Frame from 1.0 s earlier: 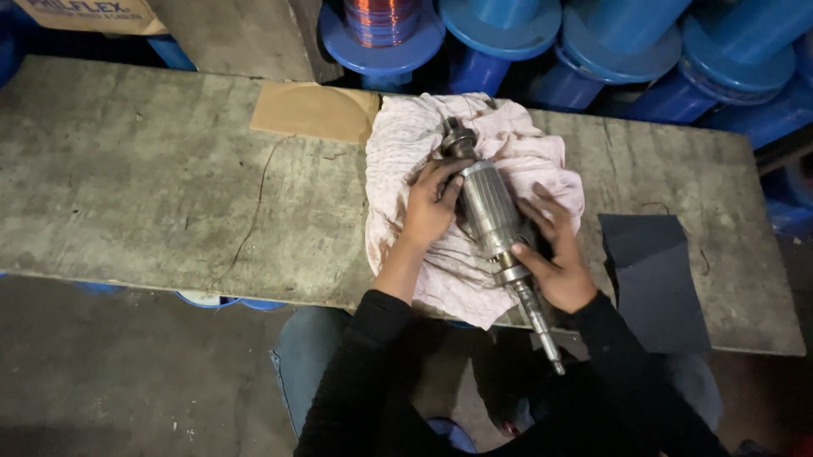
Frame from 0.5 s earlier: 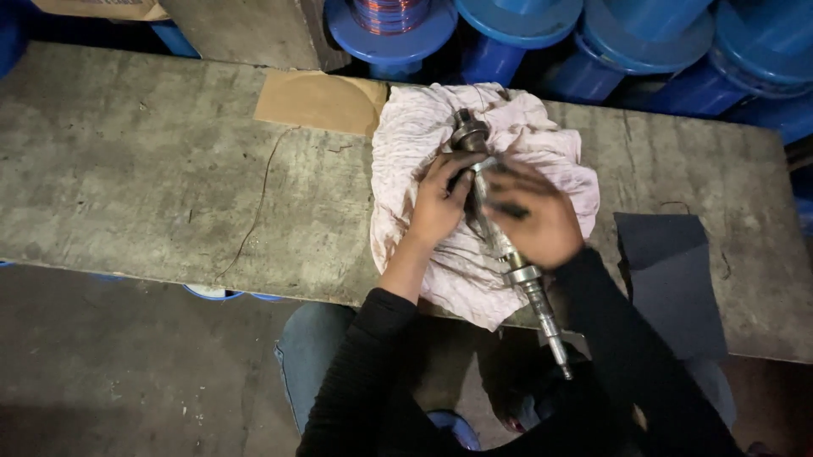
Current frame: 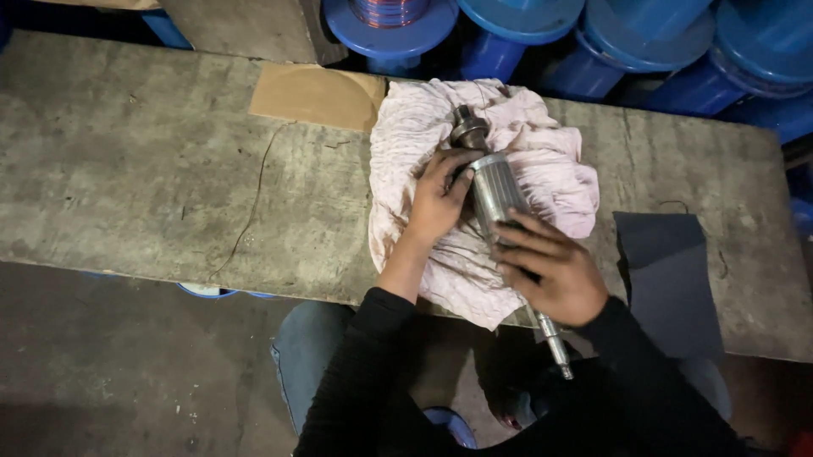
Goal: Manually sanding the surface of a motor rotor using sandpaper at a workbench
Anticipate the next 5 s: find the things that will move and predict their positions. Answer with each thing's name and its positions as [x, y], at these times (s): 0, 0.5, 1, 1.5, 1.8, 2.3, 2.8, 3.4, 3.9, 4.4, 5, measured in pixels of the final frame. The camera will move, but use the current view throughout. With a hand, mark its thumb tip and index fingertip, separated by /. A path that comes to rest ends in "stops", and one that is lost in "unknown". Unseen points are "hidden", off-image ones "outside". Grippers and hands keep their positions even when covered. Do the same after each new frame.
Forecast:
metal motor rotor with shaft: [503, 222] [503, 225] [505, 226] [499, 221] [499, 225] [528, 222] [526, 220] [523, 220] [515, 222] stops
small folded dark sandpaper piece: [521, 260] [512, 232] [507, 188] [528, 257] [509, 203] [583, 271] [599, 260] [584, 272] [580, 272] stops
left hand: [470, 171]/[476, 153] [468, 170]/[474, 156] [466, 172]/[472, 156] [482, 174]/[468, 160] [476, 170]/[465, 159] [544, 258]/[486, 156] [513, 253]/[490, 147] [521, 254]/[494, 152] [501, 258]/[486, 156] [497, 255]/[485, 154] [485, 259]/[480, 159]
right hand: [496, 263]/[490, 255] [487, 234]/[480, 224] [480, 195]/[477, 180] [503, 259]/[499, 243] [484, 213]/[481, 196] [570, 273]/[575, 254] [596, 263]/[597, 235] [570, 272]/[567, 245] [561, 273]/[561, 249] [567, 270]/[562, 249] [565, 267]/[561, 245]

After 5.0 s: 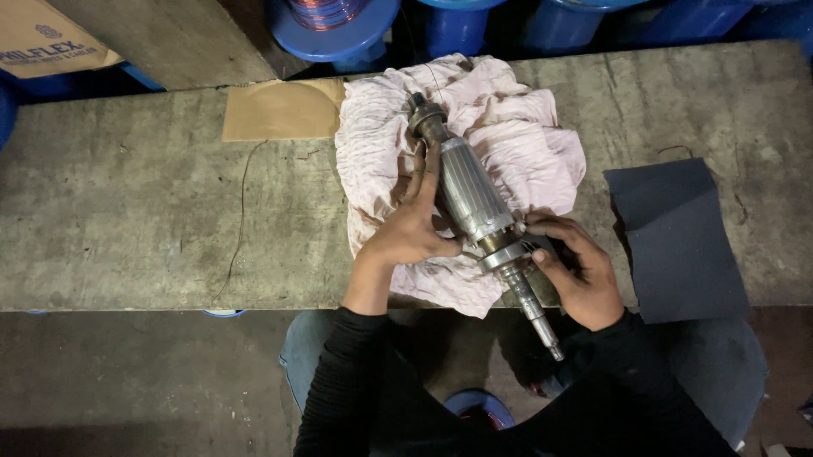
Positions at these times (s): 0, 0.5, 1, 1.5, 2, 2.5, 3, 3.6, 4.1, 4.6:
metal motor rotor with shaft: [479, 206] [478, 208] [472, 212] [472, 214] [469, 212] [469, 211] [464, 213] [474, 215] stops
small folded dark sandpaper piece: [550, 248] [554, 244] [532, 266] [553, 252] [560, 260] [540, 316] [574, 263] [570, 208] stops
left hand: [456, 250]/[435, 149] [515, 276]/[500, 244] [501, 281]/[491, 252] [519, 268]/[493, 250] [518, 260]/[501, 247] [511, 242]/[502, 239] [509, 236]/[502, 197] [468, 188]/[451, 170] [654, 365]/[654, 287] [483, 270]/[487, 209]
right hand: [536, 248]/[529, 225] [552, 247]/[545, 225] [516, 263]/[521, 248] [537, 243]/[539, 231] [542, 254]/[544, 237] [529, 320]/[528, 296] [561, 265]/[572, 241] [591, 243]/[575, 254] [671, 280]/[628, 282] [537, 386]/[493, 286]

